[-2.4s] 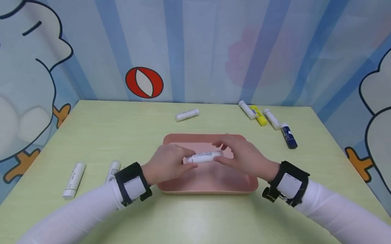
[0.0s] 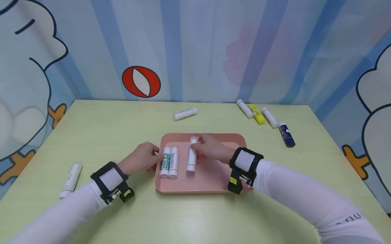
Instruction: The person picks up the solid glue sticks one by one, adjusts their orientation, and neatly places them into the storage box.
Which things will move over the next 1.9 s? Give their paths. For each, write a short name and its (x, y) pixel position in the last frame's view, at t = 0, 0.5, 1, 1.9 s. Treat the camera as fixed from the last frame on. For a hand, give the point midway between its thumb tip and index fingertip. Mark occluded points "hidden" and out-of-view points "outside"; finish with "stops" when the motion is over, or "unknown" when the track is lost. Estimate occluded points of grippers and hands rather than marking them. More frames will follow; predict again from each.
white glue stick: (192, 154) (184, 159) (183, 161) (182, 162)
right hand: (193, 143) (184, 146) stops

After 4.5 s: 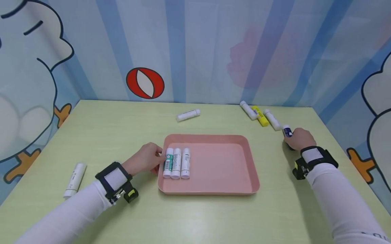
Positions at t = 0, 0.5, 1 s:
dark blue glue stick: (290, 136) (294, 132) (281, 120)
right hand: (282, 140) (284, 135) (275, 126)

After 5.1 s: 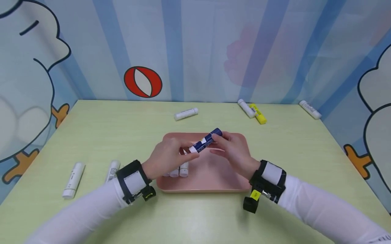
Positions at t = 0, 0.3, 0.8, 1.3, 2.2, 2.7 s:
dark blue glue stick: (205, 141) (209, 143) (200, 157) (195, 161) (192, 162) (192, 161)
left hand: (197, 151) (180, 144) (167, 149) (168, 155) stops
right hand: (210, 134) (212, 133) (200, 142) (193, 148) (193, 147) (230, 115)

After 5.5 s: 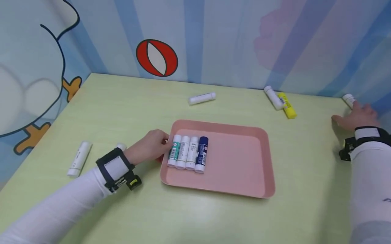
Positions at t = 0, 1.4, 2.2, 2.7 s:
white glue stick: (354, 106) hidden (346, 118) (329, 98)

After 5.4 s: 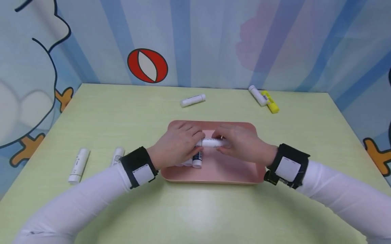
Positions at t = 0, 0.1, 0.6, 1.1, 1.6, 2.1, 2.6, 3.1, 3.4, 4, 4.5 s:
white glue stick: hidden (212, 143) (213, 137) (214, 131) (217, 131) (219, 142) (211, 152) (207, 152) stops

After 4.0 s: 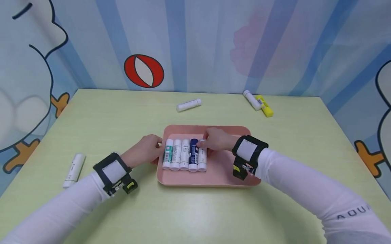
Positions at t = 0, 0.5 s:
right hand: (200, 142) (212, 122)

